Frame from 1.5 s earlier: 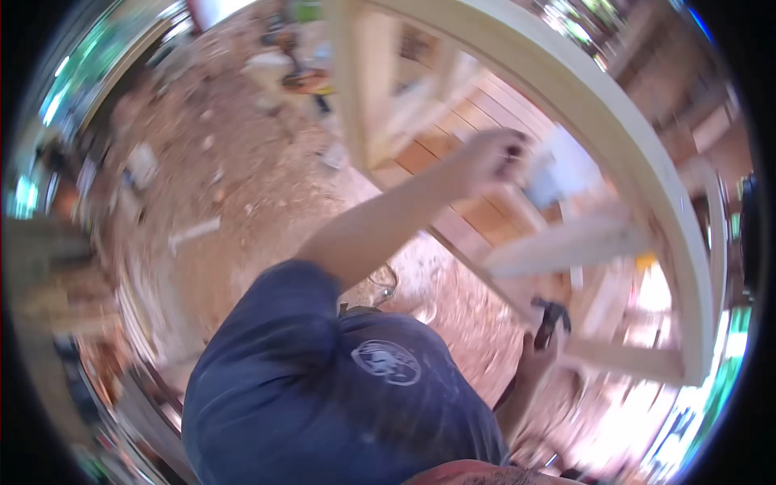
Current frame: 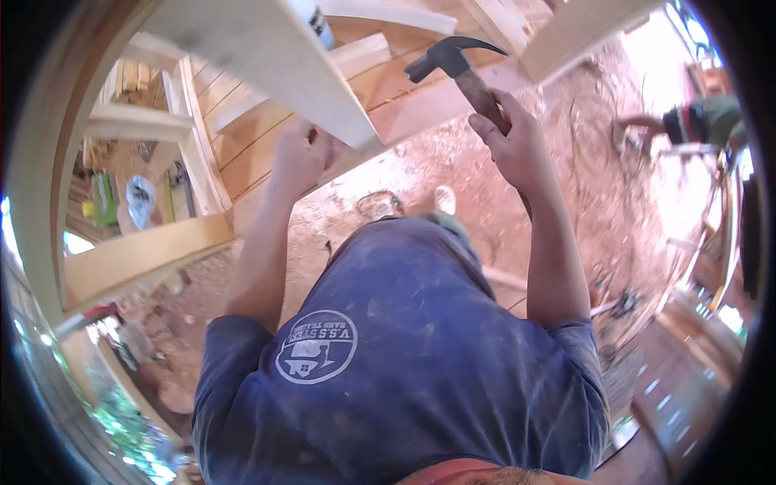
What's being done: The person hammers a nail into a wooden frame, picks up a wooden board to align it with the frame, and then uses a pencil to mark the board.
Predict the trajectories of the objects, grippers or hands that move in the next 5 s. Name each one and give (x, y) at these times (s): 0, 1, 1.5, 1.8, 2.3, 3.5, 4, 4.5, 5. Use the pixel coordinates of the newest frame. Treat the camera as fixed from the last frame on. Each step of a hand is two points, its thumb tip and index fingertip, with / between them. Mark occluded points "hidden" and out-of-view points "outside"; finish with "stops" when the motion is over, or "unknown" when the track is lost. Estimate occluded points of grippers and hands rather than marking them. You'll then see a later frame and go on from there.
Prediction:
claw hammer with wooden handle: (487, 107) (450, 20) (451, 29) (453, 30) (427, 41) (480, 190) (495, 196) (466, 204) (548, 304)
left hand: (341, 143)/(333, 128) (365, 159)/(347, 132) (365, 159)/(348, 132) (364, 157)/(346, 131) (365, 158)/(346, 132) (343, 79)/(344, 71) (380, 126)/(383, 129) (362, 126)/(366, 130) (360, 103)/(359, 106)
right hand: (474, 119)/(485, 100) (402, 55)/(385, 48) (403, 57)/(382, 47) (411, 60)/(387, 53) (401, 51)/(399, 43) (467, 198)/(478, 180) (480, 210)/(479, 209) (460, 220)/(464, 218) (540, 300)/(540, 301)

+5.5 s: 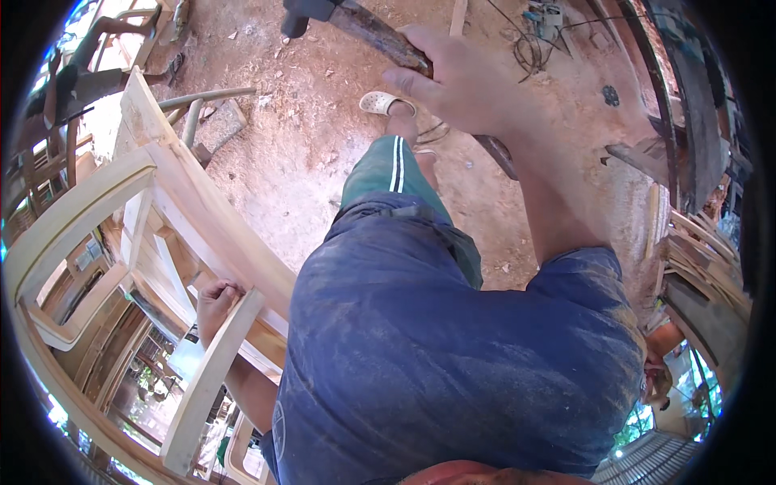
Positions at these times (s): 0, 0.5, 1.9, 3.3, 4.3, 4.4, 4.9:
claw hammer with wooden handle: (400, 51) (352, 82) (301, 150) (299, 239) (275, 194) (278, 210) (271, 221)
left hand: (232, 287)/(237, 286) (237, 283)/(241, 284) (246, 277)/(250, 272) (249, 270)/(250, 263) (250, 280)/(250, 273) stops
right hand: (390, 77)/(407, 61) (354, 104)/(367, 90) (310, 179)/(318, 152) (314, 261)/(317, 232) (289, 211)/(284, 189) (290, 227)/(286, 207) (281, 239)/(275, 216)

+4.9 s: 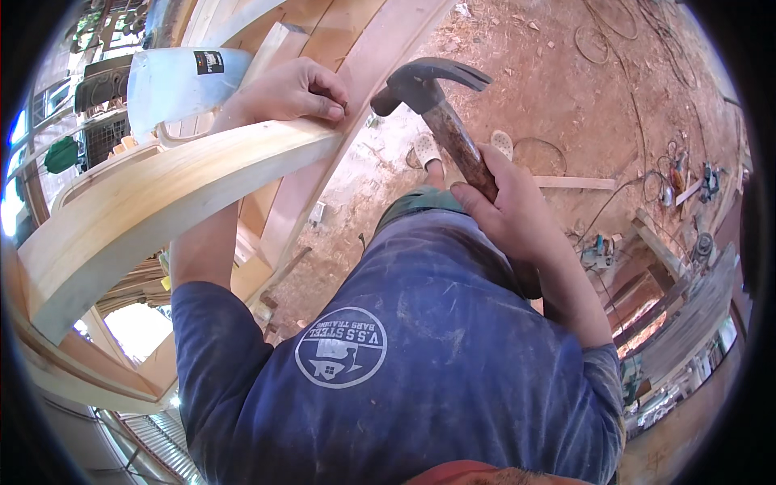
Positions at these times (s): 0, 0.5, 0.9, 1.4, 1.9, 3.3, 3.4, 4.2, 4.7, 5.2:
claw hammer with wooden handle: (469, 164) (459, 127) (445, 123) (436, 155) (475, 104) (562, 101) (413, 152) (470, 141) (457, 134) (426, 109)
small nail: hidden hidden hidden hidden hidden hidden hidden (276, 96) (328, 90) (330, 101)
left hand: (337, 117)/(340, 110) (341, 120)/(346, 117) (337, 123)/(343, 121) (333, 129)/(339, 126) (328, 160)/(318, 149) (335, 153)/(320, 134) (335, 154)/(322, 141) (306, 87)/(306, 77) (321, 102)/(323, 98) (328, 105)/(331, 101)
right hand: (461, 188)/(468, 159) (444, 148)/(446, 125) (448, 145)/(452, 126) (432, 174)/(446, 157) (456, 156)/(461, 136) (447, 151)/(458, 133) (424, 180)/(434, 163) (461, 165)/(473, 149) (453, 158)/(464, 140) (422, 118)/(432, 102)

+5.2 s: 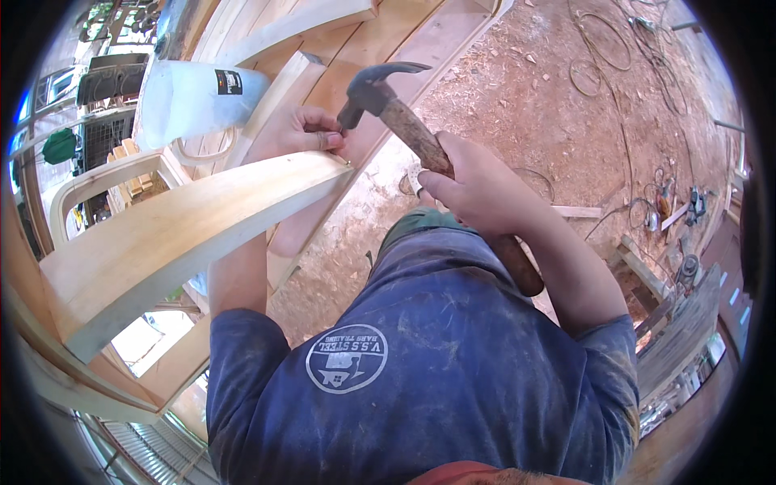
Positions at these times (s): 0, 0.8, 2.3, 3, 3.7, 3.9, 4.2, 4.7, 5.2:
claw hammer with wooden handle: (434, 155) (429, 150) (522, 74) (492, 81) (411, 164) (430, 145) (429, 148) (460, 120) (475, 110)
small nail: (341, 136) (337, 128) (329, 152) (329, 152) hidden hidden hidden hidden hidden
left hand: (341, 141)/(343, 137) (329, 132)/(335, 108) (345, 185)/(328, 166) (345, 187)/(328, 168) (348, 188)/(329, 166) (348, 181)/(328, 161) (347, 180)/(328, 159) (355, 198)/(323, 184) (376, 284)/(375, 283)
right hand: (430, 164)/(438, 148) (426, 175)/(442, 163) (444, 131)/(450, 122) (439, 131)/(450, 105) (412, 199)/(421, 176) (416, 174)/(429, 153) (426, 168)/(439, 153) (451, 142)/(457, 118) (465, 133)/(474, 108)

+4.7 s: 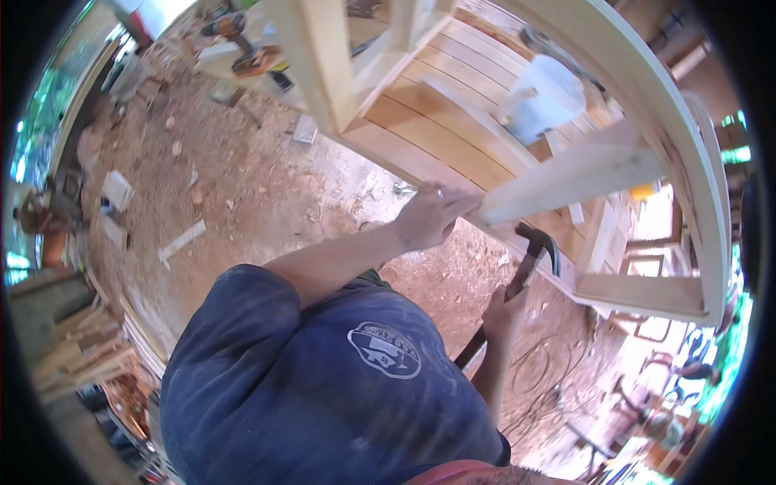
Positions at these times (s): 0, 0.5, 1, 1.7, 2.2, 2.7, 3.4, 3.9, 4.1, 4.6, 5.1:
claw hammer with wooden handle: (514, 289) (521, 296) (512, 304) (474, 322) (478, 315) (492, 303) (470, 375) (444, 369) (457, 357) (487, 323) (477, 335)
curved wooden board: hidden (377, 53) (377, 53) (354, 37) (369, 38) (369, 38) (369, 38) (369, 38) (369, 38) (369, 38) hidden
dark metal nail punch: hidden hidden hidden (341, 86) hidden hidden hidden (444, 289) (411, 221) (416, 163) hidden
left hand: (456, 222)/(476, 200) (293, 224)/(290, 222) (323, 104)/(317, 87) (325, 97)/(328, 72) (355, 107)/(360, 107) (246, 117)/(265, 158) outside (440, 296)/(451, 305) (409, 231)/(422, 239) (420, 174)/(426, 179) (510, 117)/(509, 114)
right hand: (501, 286)/(510, 286) (505, 293)/(518, 295) (505, 294)/(521, 295) (499, 286)/(510, 289) (495, 283)/(503, 287) (497, 285)/(507, 289) (477, 342)/(479, 344) (436, 359)/(436, 364) (446, 348)/(448, 352) (479, 310)/(483, 314) (469, 331)/(470, 335)

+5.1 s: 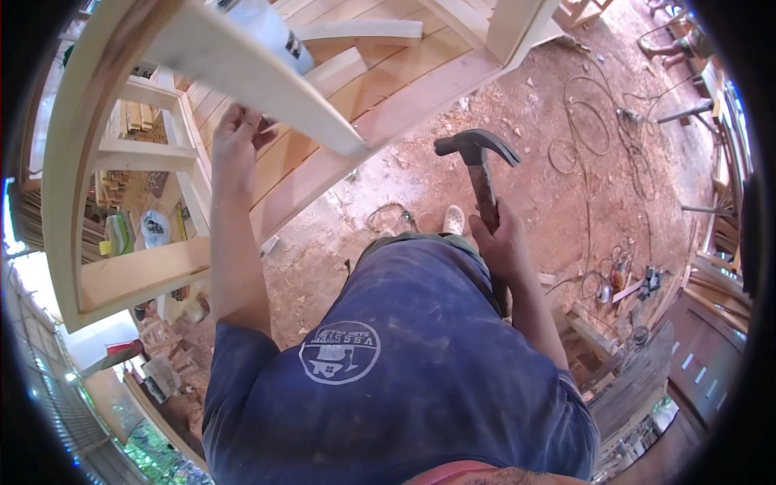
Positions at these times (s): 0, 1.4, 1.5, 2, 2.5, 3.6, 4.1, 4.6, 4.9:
claw hammer with wooden handle: (487, 209) (453, 136) (463, 121) (475, 124) (452, 136) (496, 135) (530, 139) (593, 135) (478, 165)
dark metal nail punch: hidden (368, 114) (367, 115) (365, 113) (371, 114) (378, 109) (384, 129) stops
left hand: (253, 103)/(257, 96) (362, 121)/(369, 123) (359, 122)/(365, 123) (359, 121)/(364, 123) (363, 124)/(367, 124) (375, 116)/(379, 117) (376, 137)/(385, 137) (369, 138)/(375, 137) (372, 134)/(382, 132)
right hand: (475, 217)/(484, 214) (447, 140)/(455, 112) (446, 137)/(456, 101) (459, 136)/(473, 95) (451, 137)/(458, 103) (479, 145)/(496, 106) (514, 155)/(535, 116) (573, 136)/(583, 103) (464, 181)/(485, 140)

